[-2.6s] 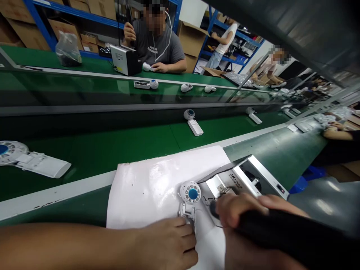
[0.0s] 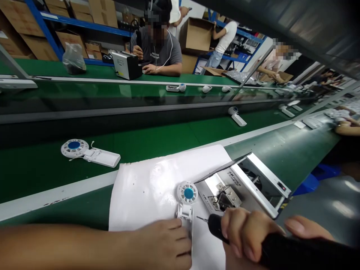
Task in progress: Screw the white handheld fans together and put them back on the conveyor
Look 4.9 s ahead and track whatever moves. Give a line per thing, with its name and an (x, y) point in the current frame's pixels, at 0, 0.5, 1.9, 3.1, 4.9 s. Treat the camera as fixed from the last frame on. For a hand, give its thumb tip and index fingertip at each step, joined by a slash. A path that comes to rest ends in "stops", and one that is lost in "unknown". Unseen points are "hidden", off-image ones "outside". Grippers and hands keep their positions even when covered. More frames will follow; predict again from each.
black electric screwdriver: (263, 225) (240, 211) (274, 224) (288, 232) (274, 216)
left hand: (185, 264)/(181, 256) outside/(181, 264) outside/(182, 262) outside/(182, 261) outside/(182, 262)

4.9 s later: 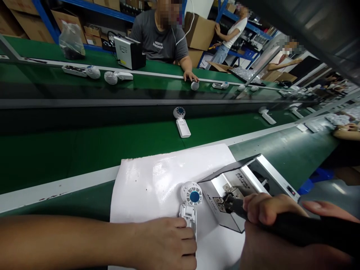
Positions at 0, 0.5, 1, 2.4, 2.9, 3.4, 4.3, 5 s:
black electric screwdriver: (298, 227) (287, 239) (276, 251) hidden hidden outside (262, 221) (240, 221)
white handheld fan: (190, 211) (190, 210) (189, 211) (71, 161) (57, 131) (35, 146) (35, 146) hidden
white handheld fan: (182, 122) (182, 122) (182, 122) (182, 122) (182, 122) (138, 138) (185, 209) (183, 208)
left hand: outside/(184, 261) outside/(184, 261) (189, 269)/(186, 261) (102, 194)/(97, 201) (91, 157)/(96, 155) (144, 167)/(138, 171) (193, 265)/(185, 260) (194, 263)/(183, 261)

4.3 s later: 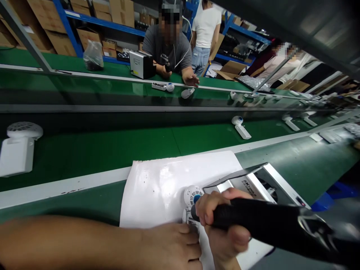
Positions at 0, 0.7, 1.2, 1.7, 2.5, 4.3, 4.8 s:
black electric screwdriver: (264, 223) (245, 224) (310, 241) (284, 241) (274, 221) (324, 258) (320, 263)
white handheld fan: (191, 212) (191, 211) (194, 214) (193, 214) (193, 214) (101, 142) (101, 142)
white handheld fan: (240, 127) (240, 127) (240, 127) (240, 127) (240, 127) (240, 127) (183, 136)
left hand: outside/(190, 265) (199, 269)/(188, 266) outside/(188, 266) outside/(189, 267) outside/(190, 266) (162, 153)/(164, 147) (184, 153)/(182, 155)
right hand: (249, 236)/(229, 199) (227, 243)/(214, 200) outside/(312, 215) outside/(261, 209) (336, 262)/(248, 198) outside/(288, 241) outside/(305, 233)

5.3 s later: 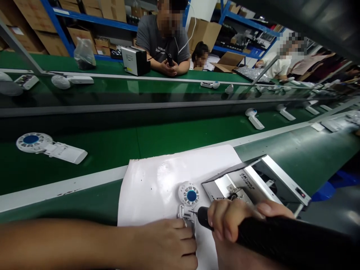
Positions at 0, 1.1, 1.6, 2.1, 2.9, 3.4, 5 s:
black electric screwdriver: (276, 238) hidden hidden (287, 241) (255, 213) (257, 226) outside
white handheld fan: (187, 209) (183, 205) (186, 211) (187, 210) (187, 210) (185, 210) (127, 140)
white handheld fan: (254, 119) (254, 119) (254, 119) (254, 119) (254, 119) (254, 119) (203, 127)
left hand: outside/(187, 263) (195, 269)/(184, 265) (190, 267)/(187, 260) outside/(186, 261) outside/(186, 262) outside/(187, 262) (192, 148)/(191, 143)

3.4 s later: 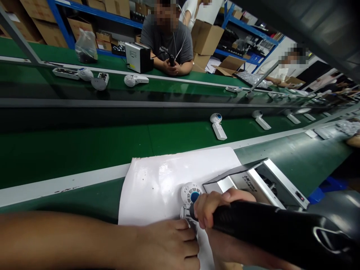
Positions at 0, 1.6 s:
black electric screwdriver: (270, 229) outside
white handheld fan: (188, 211) (129, 137)
white handheld fan: (218, 126) (210, 128)
left hand: outside/(188, 263) (194, 149)/(193, 143)

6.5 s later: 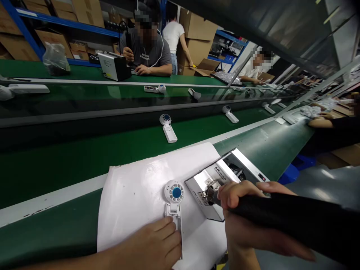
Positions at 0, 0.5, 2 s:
black electric screwdriver: (284, 218) (213, 203) (235, 214)
white handheld fan: (173, 208) (181, 214) (178, 213)
left hand: outside/(178, 252) (182, 264)/(177, 256) (182, 261)/(176, 255)
right hand: outside/(267, 188) (240, 221)/(209, 182) (257, 229)/(232, 190)

